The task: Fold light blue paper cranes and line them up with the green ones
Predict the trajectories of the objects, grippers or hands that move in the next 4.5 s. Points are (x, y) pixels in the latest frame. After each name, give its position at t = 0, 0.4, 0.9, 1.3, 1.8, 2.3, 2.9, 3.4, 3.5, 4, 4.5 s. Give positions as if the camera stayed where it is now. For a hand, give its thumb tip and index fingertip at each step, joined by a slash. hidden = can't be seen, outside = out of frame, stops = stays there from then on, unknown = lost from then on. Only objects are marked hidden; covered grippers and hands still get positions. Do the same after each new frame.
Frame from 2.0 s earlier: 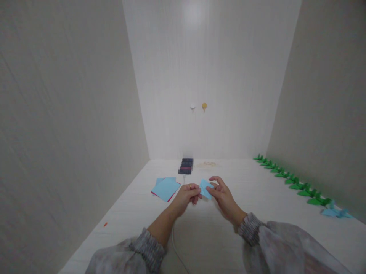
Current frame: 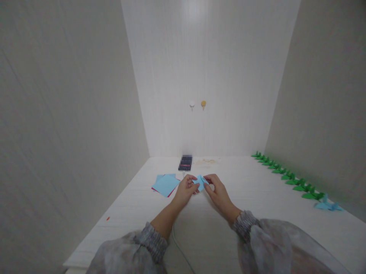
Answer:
right hand: (206, 185)/(203, 179) (207, 186)/(204, 179) (206, 185)/(203, 181) (207, 186)/(204, 182) (207, 186)/(204, 182) (206, 185)/(205, 184) (202, 189)/(202, 186) (203, 190)/(200, 190) (203, 189)/(201, 190) (202, 191)/(198, 188) (200, 193)/(200, 192)

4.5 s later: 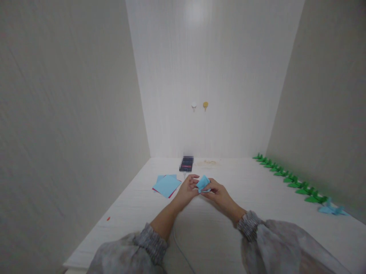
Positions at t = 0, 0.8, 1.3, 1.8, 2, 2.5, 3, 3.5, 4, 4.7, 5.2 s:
light blue folded origami paper: (204, 183) (201, 197) (202, 194) (200, 186) (200, 185) (201, 186) (202, 187) (202, 186) (203, 189) (203, 194) (202, 194)
left hand: (203, 192)/(200, 178) (202, 213)/(204, 189) (203, 207)/(202, 194) (201, 196)/(199, 186) (203, 194)/(200, 185) (203, 196)/(201, 189) (203, 195)/(201, 191) (202, 191)/(199, 190) (204, 195)/(200, 189) (204, 195)/(203, 183) (204, 192)/(202, 184)
right hand: (203, 193)/(202, 192) (205, 199)/(204, 199) (206, 200)/(204, 196) (205, 195)/(205, 193) (205, 191)/(206, 192) (205, 196)/(202, 195) (206, 193)/(206, 194) (206, 192)/(206, 189) (208, 192)/(209, 196) (207, 193)/(207, 186) (206, 193)/(207, 193)

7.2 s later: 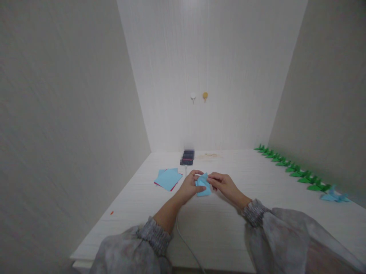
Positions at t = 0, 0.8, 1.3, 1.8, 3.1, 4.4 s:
left hand: (208, 189)/(202, 175) (210, 185)/(204, 175) (210, 187)/(204, 177) (208, 187)/(204, 176) (204, 190)/(201, 178) (193, 170)/(192, 168)
right hand: (208, 179)/(207, 183) (209, 177)/(208, 182) (211, 175)/(211, 182) (216, 171)/(213, 175) (207, 182)/(208, 187) (209, 179)/(213, 186)

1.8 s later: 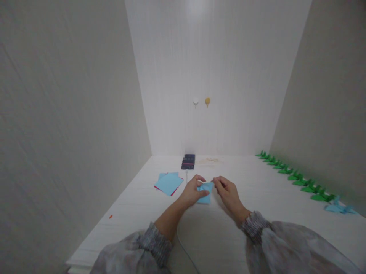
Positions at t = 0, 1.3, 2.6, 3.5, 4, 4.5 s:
light blue folded origami paper: (205, 192) (201, 195) (203, 193) (203, 196) (203, 201) (202, 198)
left hand: (209, 194)/(204, 183) (205, 197)/(201, 184) (194, 176)/(193, 173) (209, 198)/(206, 197) (210, 203)/(206, 201) (209, 199)/(205, 196)
right hand: (217, 178)/(214, 182) (207, 189)/(209, 194) (210, 186)/(214, 193) (209, 186)/(206, 186) (208, 191)/(205, 193) (208, 189)/(207, 193)

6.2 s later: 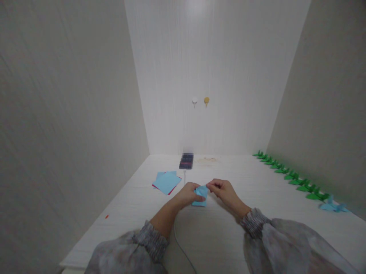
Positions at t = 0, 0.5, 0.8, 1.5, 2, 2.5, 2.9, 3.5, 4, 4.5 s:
light blue folded origami paper: (201, 196) (202, 190) (203, 192) (203, 195) (203, 193) (200, 187) (201, 188) (200, 189) (202, 191) (201, 192)
left hand: (206, 201)/(203, 197) (206, 194)/(203, 185) (207, 192)/(203, 186) (206, 192)/(204, 185) (206, 188)/(206, 186) (204, 188)/(202, 181) (206, 189)/(203, 182) (205, 191)/(201, 183) (202, 185)/(196, 177) (201, 182)/(201, 180)

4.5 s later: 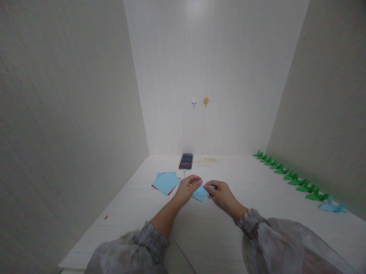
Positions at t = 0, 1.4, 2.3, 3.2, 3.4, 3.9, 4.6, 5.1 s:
left hand: (200, 182)/(200, 180) (201, 191)/(199, 187) (200, 195)/(199, 189) (203, 191)/(202, 192) (202, 191)/(201, 191) (203, 191)/(201, 185) (201, 191)/(197, 184) (204, 194)/(204, 188)
right hand: (206, 186)/(204, 189) (210, 178)/(208, 188) (205, 188)/(208, 195) stops

